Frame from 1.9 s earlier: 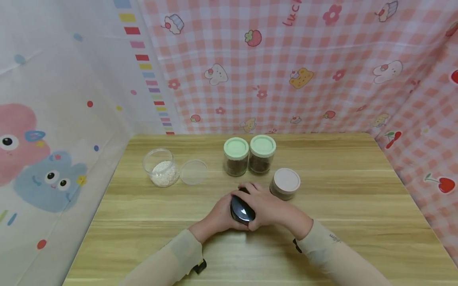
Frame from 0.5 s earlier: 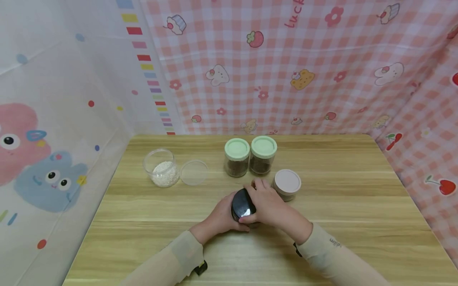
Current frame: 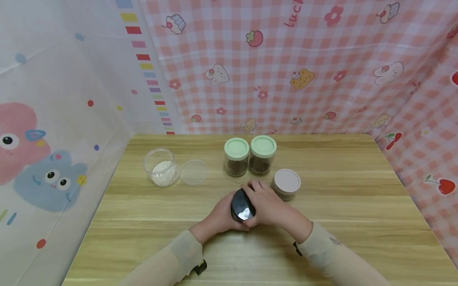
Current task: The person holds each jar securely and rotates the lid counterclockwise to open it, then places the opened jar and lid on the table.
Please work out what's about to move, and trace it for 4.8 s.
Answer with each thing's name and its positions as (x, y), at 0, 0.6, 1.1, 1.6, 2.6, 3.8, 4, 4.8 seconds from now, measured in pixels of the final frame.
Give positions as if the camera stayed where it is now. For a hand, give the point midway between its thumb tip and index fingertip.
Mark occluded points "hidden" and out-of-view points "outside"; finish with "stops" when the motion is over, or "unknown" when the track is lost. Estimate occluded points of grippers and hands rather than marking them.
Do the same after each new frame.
wide clear jar of coffee beans: (242, 220) (242, 220) (241, 220) (242, 220) (242, 220) (242, 220) (242, 220) (249, 207)
black round lid: (245, 205) (245, 205) (244, 204) (244, 204) (245, 205) (244, 204) (244, 204) (275, 203)
right hand: (239, 201) (239, 203) (238, 202) (240, 201) (238, 202) (237, 203) (238, 201) (270, 199)

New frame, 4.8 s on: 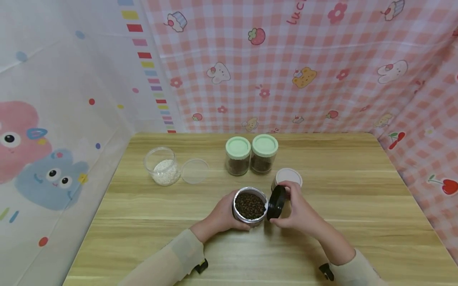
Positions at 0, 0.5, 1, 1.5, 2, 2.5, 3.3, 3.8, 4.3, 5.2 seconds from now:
wide clear jar of coffee beans: (250, 207) (250, 207) (250, 207) (249, 207) (237, 208) (195, 203) (156, 202) (151, 198) stops
black round lid: (276, 203) (279, 214) (281, 217) (279, 215) (265, 213) (225, 204) (188, 201) (182, 201) (182, 201) (187, 200)
left hand: (246, 206) (246, 206) (246, 206) (245, 207) (232, 207) (196, 203) (161, 202) (156, 200) (152, 200) (146, 194)
right hand: (271, 199) (277, 209) (281, 214) (278, 212) (265, 211) (228, 202) (193, 201) (188, 201) (187, 201) (199, 199)

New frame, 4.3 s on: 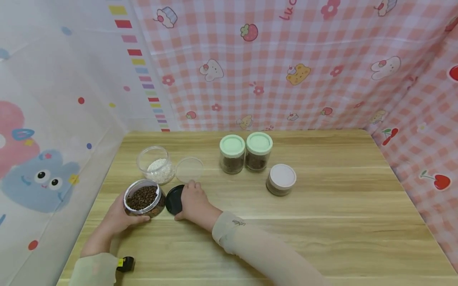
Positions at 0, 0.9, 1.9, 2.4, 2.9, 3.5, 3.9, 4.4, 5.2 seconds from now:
small clear jar of coffee beans: (280, 188) (280, 188) (280, 188) (280, 188) (280, 188) (280, 190) (270, 200) (249, 212) (244, 212)
white round lid: (283, 176) (283, 176) (283, 176) (283, 176) (283, 175) (282, 177) (271, 187) (250, 199) (245, 199)
left hand: (146, 200) (139, 194) (230, 180) (260, 186) (269, 177) (271, 179) (261, 190) (242, 200) (245, 199)
right hand: (182, 201) (193, 199) (280, 179) (291, 179) (287, 179) (284, 181) (274, 192) (254, 204) (243, 196)

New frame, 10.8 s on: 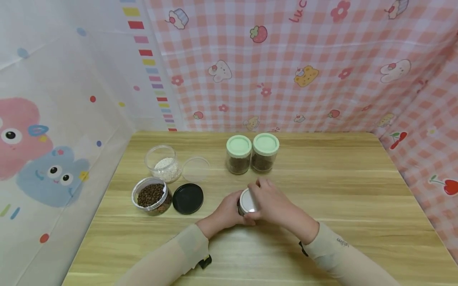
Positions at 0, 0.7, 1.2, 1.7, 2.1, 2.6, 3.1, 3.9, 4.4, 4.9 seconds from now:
small clear jar of coffee beans: (246, 212) (252, 205) (253, 205) (253, 205) (253, 205) (259, 203) (292, 197) (312, 190) stops
white round lid: (249, 200) (274, 192) (281, 201) (279, 207) (279, 207) (283, 207) (313, 201) (333, 196) stops
left hand: (251, 204) (251, 204) (251, 204) (251, 204) (251, 201) (257, 200) (286, 195) (305, 189) stops
right hand: (244, 199) (270, 188) (278, 198) (277, 205) (274, 204) (279, 204) (307, 201) (326, 196) (326, 195) (329, 193)

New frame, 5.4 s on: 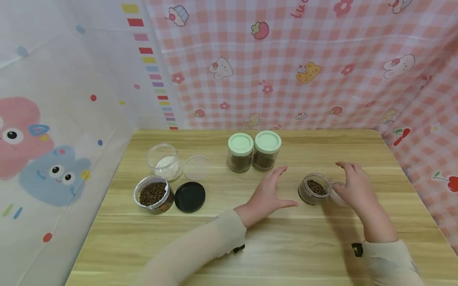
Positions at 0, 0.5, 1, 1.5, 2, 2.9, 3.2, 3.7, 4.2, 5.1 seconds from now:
tall jar with mint green lid: (240, 153) (240, 153) (240, 153) (240, 153) (239, 166) (244, 180) (245, 183) (248, 190) (251, 194) (249, 194)
left hand: (288, 183) (231, 169) (228, 156) (231, 154) (233, 168) (236, 181) (237, 183) (239, 191) (242, 194) (252, 194)
right hand: (329, 173) (262, 175) (247, 165) (245, 164) (247, 170) (245, 178) (246, 180) (248, 187) (251, 191) (242, 186)

